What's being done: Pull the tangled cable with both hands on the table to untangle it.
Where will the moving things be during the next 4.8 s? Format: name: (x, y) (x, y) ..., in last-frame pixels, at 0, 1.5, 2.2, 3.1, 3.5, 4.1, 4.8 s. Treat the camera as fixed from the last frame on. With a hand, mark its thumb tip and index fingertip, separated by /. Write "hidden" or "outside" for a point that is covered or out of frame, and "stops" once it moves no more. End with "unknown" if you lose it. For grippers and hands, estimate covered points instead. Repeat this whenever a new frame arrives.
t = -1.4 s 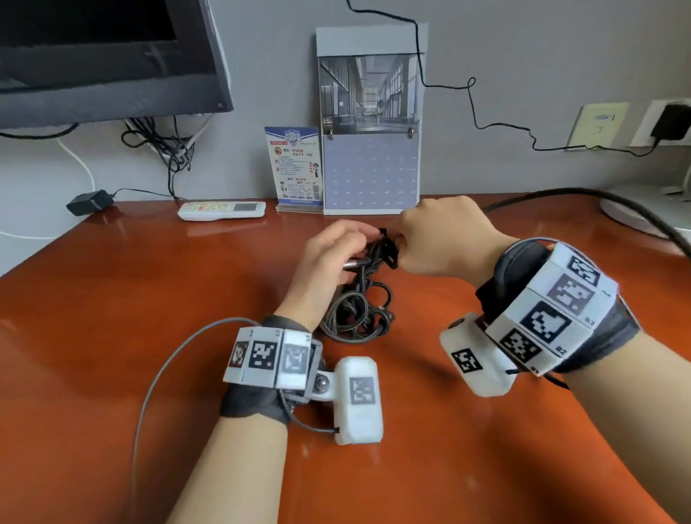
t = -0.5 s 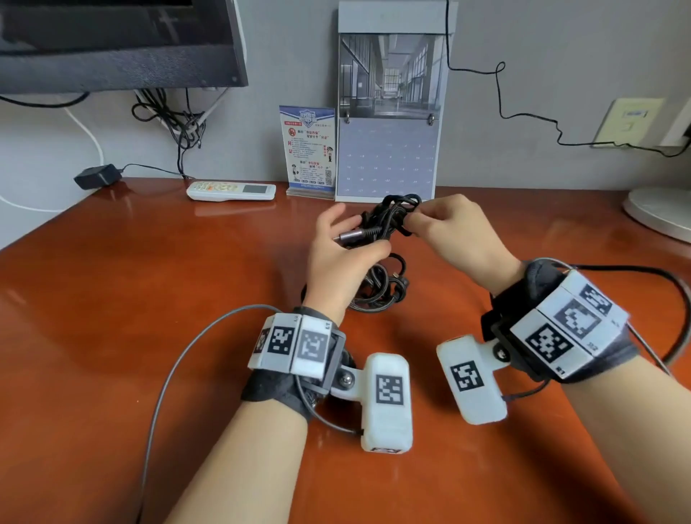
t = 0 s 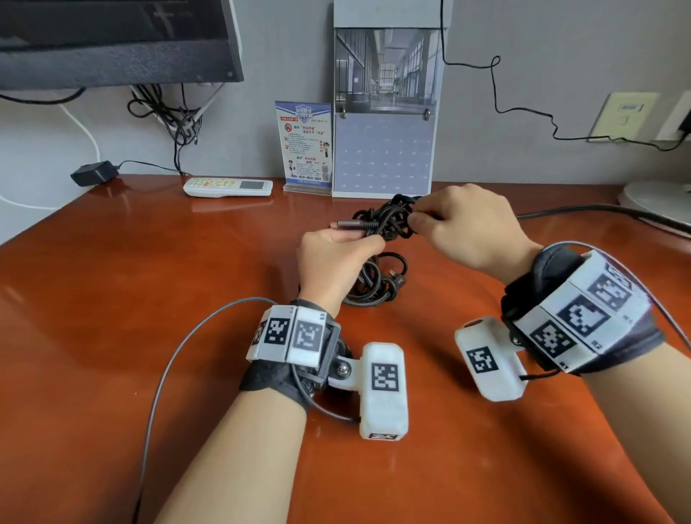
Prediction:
tangled black cable: (381, 257) (372, 248) (376, 256) (358, 235) (357, 232) (409, 265) (395, 267)
left hand: (384, 242)/(379, 237) (360, 220)/(363, 225) (360, 216)/(361, 196) (350, 220)/(344, 209) (371, 249)/(369, 250) (406, 266)/(421, 237) (387, 227)/(388, 227)
right hand: (410, 208)/(424, 231) (387, 232)/(422, 245) (407, 232)/(420, 242) (439, 219)/(437, 188) (417, 205)/(418, 208) (435, 204)/(426, 223) (431, 206)/(425, 214)

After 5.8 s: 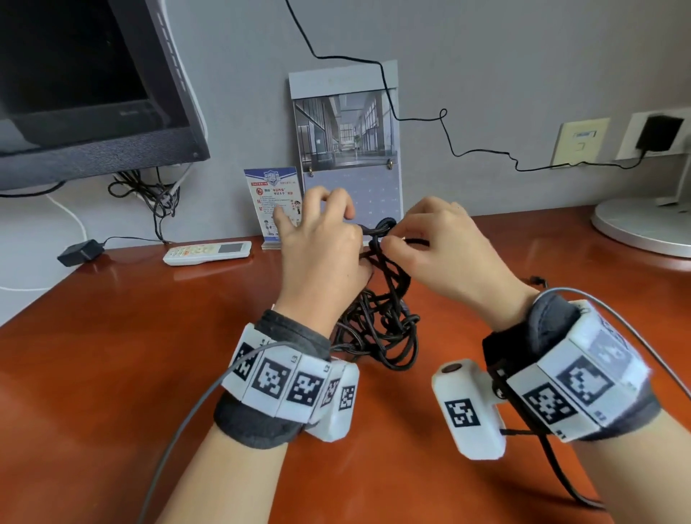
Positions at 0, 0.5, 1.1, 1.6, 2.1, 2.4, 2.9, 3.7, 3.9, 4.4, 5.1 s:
tangled black cable: (381, 305) (395, 314) (397, 315) (402, 288) (400, 302) (395, 303) (392, 294) (408, 302) (415, 301) (423, 313) (416, 307)
left hand: (356, 271)/(350, 264) (373, 245)/(375, 253) (388, 236)/(372, 235) (369, 208)/(355, 214) (362, 198)/(377, 198) (349, 201)/(354, 218) (326, 153)/(354, 160) (320, 187)/(341, 177) (240, 163)/(255, 151) (377, 238)/(381, 216) (260, 166)/(272, 185)
right hand: (383, 236)/(382, 242) (390, 243)/(393, 235) (398, 236)/(394, 214) (421, 210)/(433, 218) (400, 221)/(410, 222) (395, 216)/(407, 218) (406, 217)/(405, 210) (404, 228)/(412, 219) (417, 228)/(429, 218) (412, 230)/(423, 219) (418, 226)/(433, 217)

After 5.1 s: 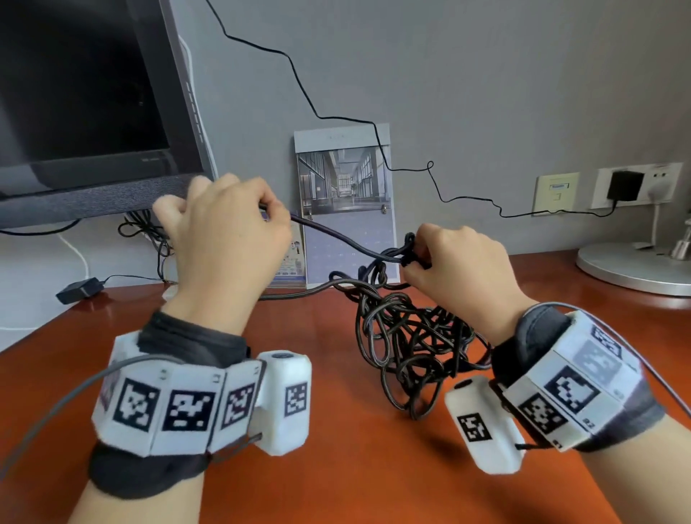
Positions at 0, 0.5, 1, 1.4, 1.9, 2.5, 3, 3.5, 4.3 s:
tangled black cable: (410, 330) (404, 336) (419, 327) (413, 326) (414, 331) (402, 330) (418, 348) (410, 355) (398, 371)
left hand: (267, 195)/(276, 213) (369, 231)/(371, 244) (260, 208)/(284, 216) (326, 234)/(339, 247) (359, 260)/(364, 261) (325, 243)/(348, 251) (366, 267)/(384, 282) (374, 278)/(366, 310) (381, 262)/(373, 270)
right hand: (410, 255)/(423, 247) (402, 266)/(411, 262) (419, 249)/(418, 244) (415, 250)/(414, 241) (416, 253)/(418, 259) (410, 252)/(404, 225) (406, 285)/(413, 263) (388, 299)/(387, 274) (386, 299)/(390, 307)

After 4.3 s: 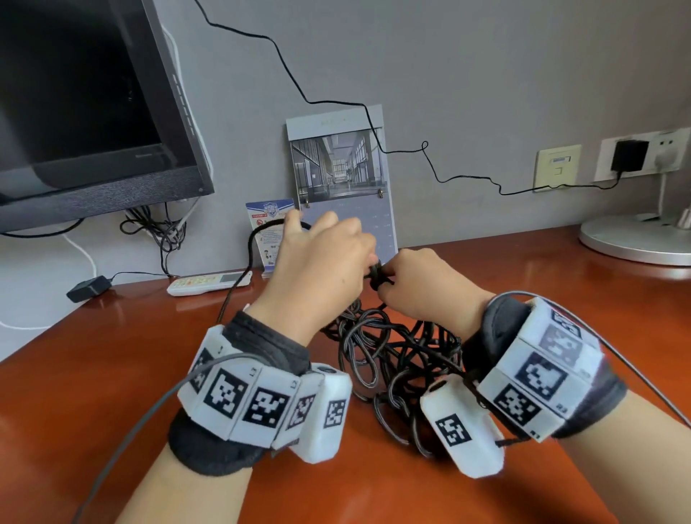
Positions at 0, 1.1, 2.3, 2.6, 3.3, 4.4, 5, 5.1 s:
tangled black cable: (394, 351) (401, 330) (412, 292) (382, 292) (358, 292) (380, 262) (390, 300) (402, 303)
left hand: (371, 244)/(365, 254) (367, 249)/(370, 251) (322, 245)/(332, 260) (318, 206)/(333, 221) (325, 198)/(339, 212) (279, 190)/(331, 162) (373, 248)/(366, 255) (382, 295)/(360, 281)
right hand: (380, 282)/(385, 289) (382, 245)/(389, 254) (424, 207)/(397, 192) (391, 217)/(395, 187) (365, 281)/(363, 260) (375, 242)/(364, 221) (369, 269)/(349, 251) (372, 276)/(350, 258)

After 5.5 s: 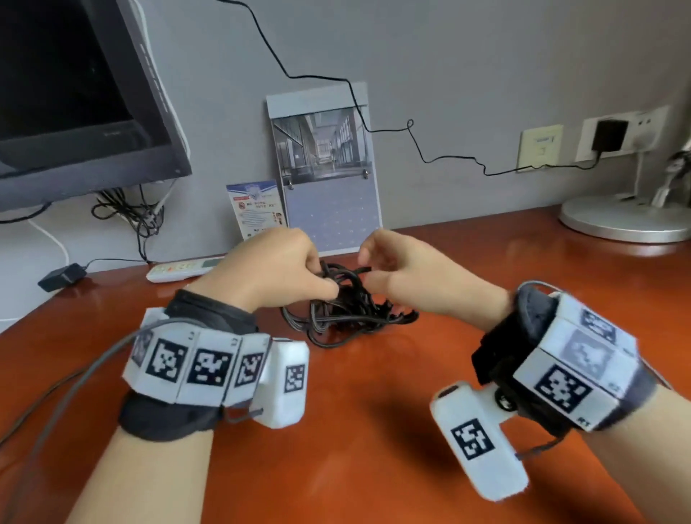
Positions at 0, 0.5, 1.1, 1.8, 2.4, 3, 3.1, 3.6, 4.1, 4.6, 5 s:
tangled black cable: (348, 305) (359, 313) (350, 312) (348, 307) (333, 302) (332, 302) (332, 304) (311, 296) (339, 304) (328, 301) (279, 298)
left hand: (341, 290)/(311, 290) (359, 296)/(331, 274) (356, 306)/(327, 286) (353, 312)/(316, 293) (327, 304)/(297, 291) (327, 323)/(305, 302) (325, 321)/(305, 302) (310, 319)/(283, 321) (337, 333)/(312, 324) (312, 314)/(275, 291) (267, 312)/(223, 301)
right hand: (361, 277)/(360, 269) (369, 292)/(380, 293) (367, 290)/(373, 313) (379, 290)/(386, 329) (394, 293)/(421, 332) (393, 347)/(393, 340) (399, 345)/(415, 351) (470, 286)/(483, 313) (402, 340)/(386, 318) (377, 307)/(384, 325) (457, 249)/(453, 266)

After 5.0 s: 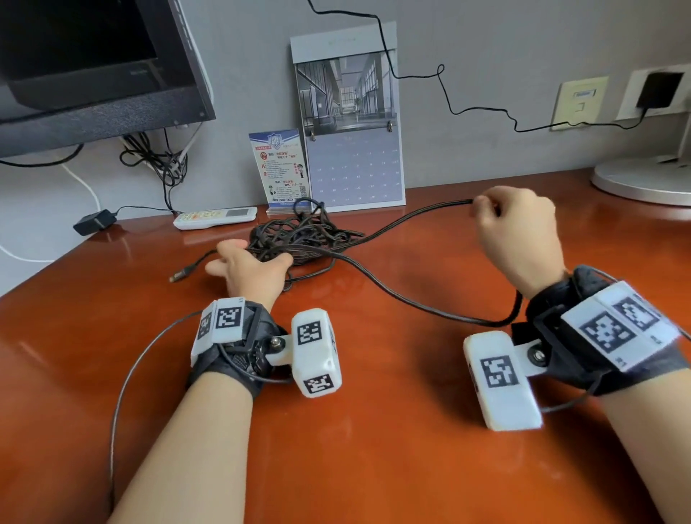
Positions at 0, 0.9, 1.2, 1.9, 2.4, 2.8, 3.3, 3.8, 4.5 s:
tangled black cable: (300, 238) (308, 238) (335, 240) (334, 240) (284, 239) (322, 233) (346, 238) (355, 242) (343, 217)
left hand: (288, 253)/(246, 242) (296, 259)/(239, 228) (322, 261)/(271, 226) (312, 257)/(263, 232) (269, 262)/(232, 253) (293, 257)/(303, 244) (340, 264)/(316, 217) (335, 288)/(333, 252) (327, 246)/(326, 250)
right hand: (481, 193)/(474, 212) (471, 238)/(451, 221) (416, 285)/(400, 249) (459, 265)/(454, 273) (501, 236)/(485, 230) (399, 258)/(393, 241) (437, 220)/(425, 216) (363, 163)/(348, 176) (381, 228)/(381, 248)

